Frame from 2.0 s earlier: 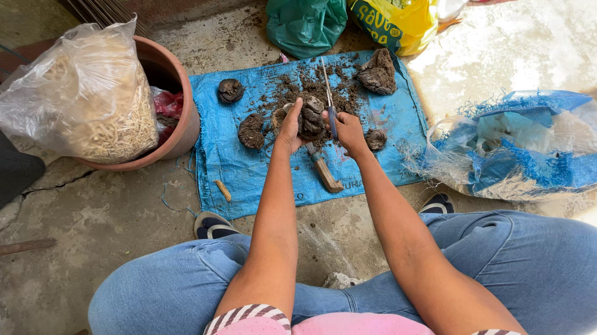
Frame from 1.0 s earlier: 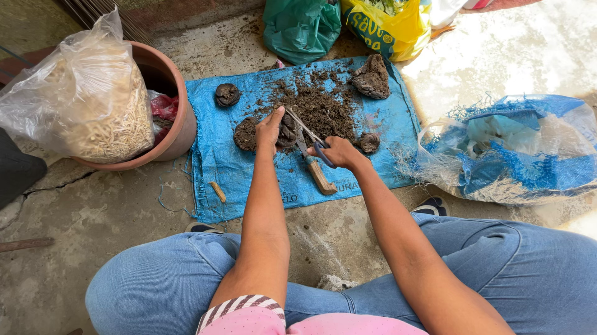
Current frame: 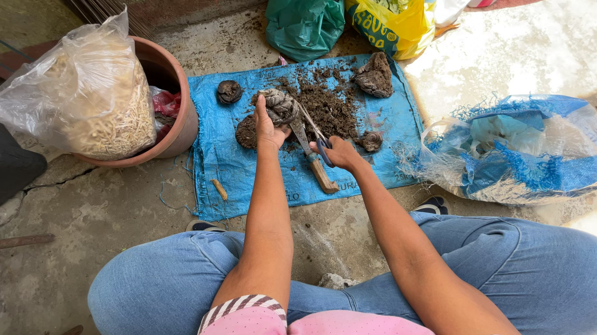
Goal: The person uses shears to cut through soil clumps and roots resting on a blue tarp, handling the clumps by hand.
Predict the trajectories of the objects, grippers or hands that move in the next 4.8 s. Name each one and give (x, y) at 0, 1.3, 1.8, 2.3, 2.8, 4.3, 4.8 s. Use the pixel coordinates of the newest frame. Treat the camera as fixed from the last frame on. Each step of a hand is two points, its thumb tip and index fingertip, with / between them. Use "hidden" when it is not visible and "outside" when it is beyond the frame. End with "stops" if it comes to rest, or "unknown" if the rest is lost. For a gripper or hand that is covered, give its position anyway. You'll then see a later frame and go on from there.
round grey-brown ridged soil clump: (279, 106) (292, 85) (288, 89) (284, 85) (270, 98) (292, 126) (296, 119)
left hand: (262, 99)/(265, 101) (287, 108)/(270, 91) (282, 117)/(266, 102) (284, 114)/(264, 100) (260, 109)/(252, 110) (291, 121)/(272, 120) (290, 116)/(272, 108)
right hand: (311, 144)/(330, 155) (320, 147)/(341, 154) (326, 154)/(340, 156) (315, 150)/(325, 157) (314, 144)/(336, 148) (320, 160)/(334, 166) (308, 149)/(328, 154)

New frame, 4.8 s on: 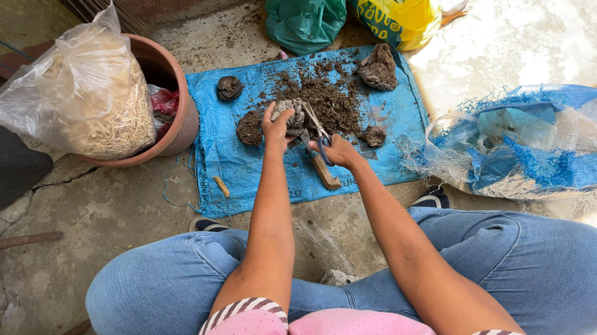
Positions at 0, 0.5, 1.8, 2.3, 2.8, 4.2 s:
round grey-brown ridged soil clump: (291, 115) (294, 115) hidden (275, 166) stops
left hand: (292, 111)/(274, 102) (290, 108)/(276, 108) (262, 120)/(259, 110) (297, 106)/(296, 102) (302, 102)/(302, 99) (310, 120)/(300, 116)
right hand: (310, 143)/(331, 148) (314, 140)/(336, 144) (313, 144)/(333, 151) (317, 148)/(341, 141) (315, 141)/(340, 142) (317, 145)/(340, 158)

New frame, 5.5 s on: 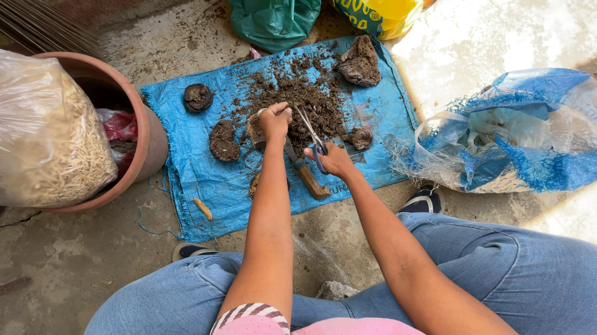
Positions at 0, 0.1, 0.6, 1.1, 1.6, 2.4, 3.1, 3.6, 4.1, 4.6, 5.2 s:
blue-handled scissors: (313, 136) (313, 138) (313, 144) (311, 151) (308, 144) (310, 146) (309, 144) (310, 147) (312, 145) (327, 136) (324, 136)
left hand: (289, 111)/(286, 105) (294, 112)/(293, 108) (298, 127)/(296, 124) (295, 136)/(294, 133) (284, 121)/(284, 117) (291, 125)/(290, 119) (295, 125)/(293, 119) (294, 128)/(293, 123) (300, 131)/(300, 126) (293, 126)/(294, 115) (294, 121)/(293, 117)
right hand: (305, 151)/(324, 157) (303, 152)/(325, 155) (311, 161)/(329, 166) (313, 168)/(329, 168) (300, 164)/(324, 163) (309, 162)/(326, 165) (303, 159)/(326, 165) (309, 160)/(326, 165) (311, 161)/(331, 163) (317, 151)/(340, 153) (316, 151)/(335, 157)

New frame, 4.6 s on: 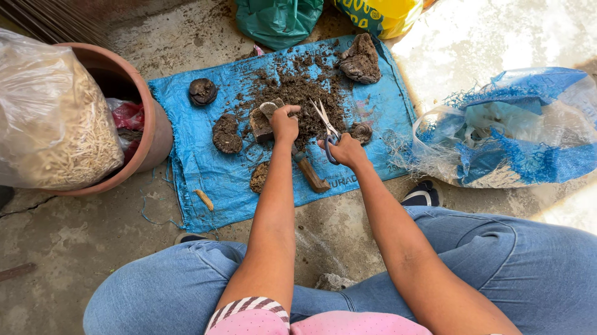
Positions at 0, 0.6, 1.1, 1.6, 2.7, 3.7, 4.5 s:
blue-handled scissors: (329, 128) (326, 129) (317, 131) (314, 140) (316, 132) stops
left hand: (296, 119)/(297, 108) (296, 115)/(296, 111) (301, 111)/(302, 111) (294, 119)/(291, 119) (299, 109)/(298, 107) (303, 112)/(305, 111) (308, 121)/(308, 118)
right hand: (319, 142)/(341, 146) (318, 143)/(336, 150) (310, 144)/(325, 157) (311, 156)/(327, 161) (306, 144)/(323, 151) (307, 142)/(329, 151) (312, 143)/(334, 153)

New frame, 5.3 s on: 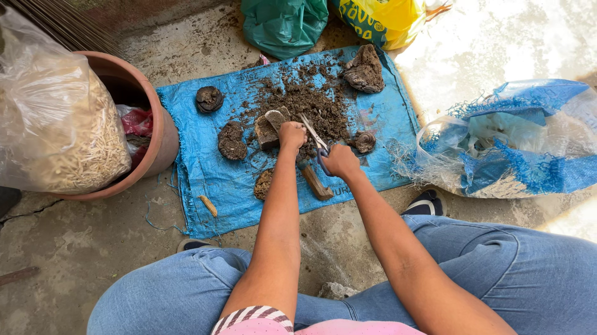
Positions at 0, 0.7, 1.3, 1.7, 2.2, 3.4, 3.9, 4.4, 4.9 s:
blue-handled scissors: (317, 140) (320, 139) (317, 148) (319, 141) (320, 139) (303, 140) (304, 140) (320, 141) (319, 144)
oval dark brown soil clump: (231, 140) (231, 140) (231, 140) (231, 140) (231, 140) (245, 135) (250, 114) (283, 108) (277, 112)
left hand: (305, 128)/(305, 128) (309, 126)/(312, 126) (300, 136)/(304, 135) (306, 137)/(309, 139) (299, 126)/(293, 117) (260, 149)/(244, 144) (257, 128)/(231, 121) (291, 121)/(278, 112) (291, 128)/(278, 122)
right hand: (317, 150)/(333, 160) (309, 157)/(331, 161) (319, 159)/(334, 163) (312, 160)/(336, 156) (312, 153)/(332, 160) (297, 154)/(319, 159) (297, 155)/(319, 161) (310, 161)/(335, 155) (318, 160)/(333, 163)

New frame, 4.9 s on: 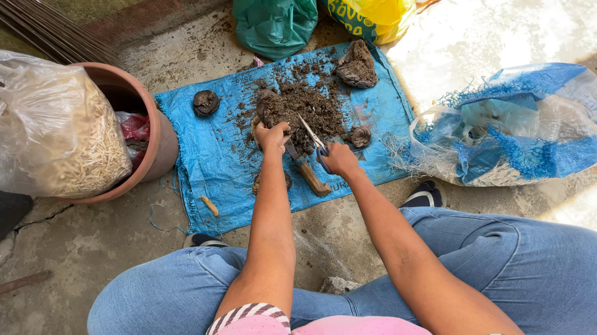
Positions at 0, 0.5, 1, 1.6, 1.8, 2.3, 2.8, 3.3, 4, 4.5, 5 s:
blue-handled scissors: (315, 140) (312, 136) (311, 142) (314, 136) (310, 135) (315, 133) (305, 134) (309, 136) (309, 136) (313, 137) (309, 133)
oval dark brown soil clump: (271, 110) (274, 109) (274, 122) (274, 116) (281, 113) (283, 109) (271, 109) (273, 114) (277, 110) (279, 111) (271, 110)
left hand: (287, 126)/(274, 121) (292, 120)/(286, 117) (296, 132)/(272, 134) (283, 119)/(280, 122) (278, 115)/(281, 118) (287, 117)/(276, 110) (279, 117)/(278, 118) (277, 118)/(279, 120) (274, 115)/(276, 117) (287, 120)/(269, 116) (287, 119)/(270, 119)
right hand: (315, 155)/(330, 158) (302, 148)/(317, 151) (309, 158)/(323, 172) (304, 149)/(323, 152) (303, 149)/(321, 150) (309, 151)/(329, 158) (297, 141)/(308, 157) (302, 152)/(323, 161) (305, 151)/(323, 159) (307, 151)/(328, 162) (301, 145)/(321, 157)

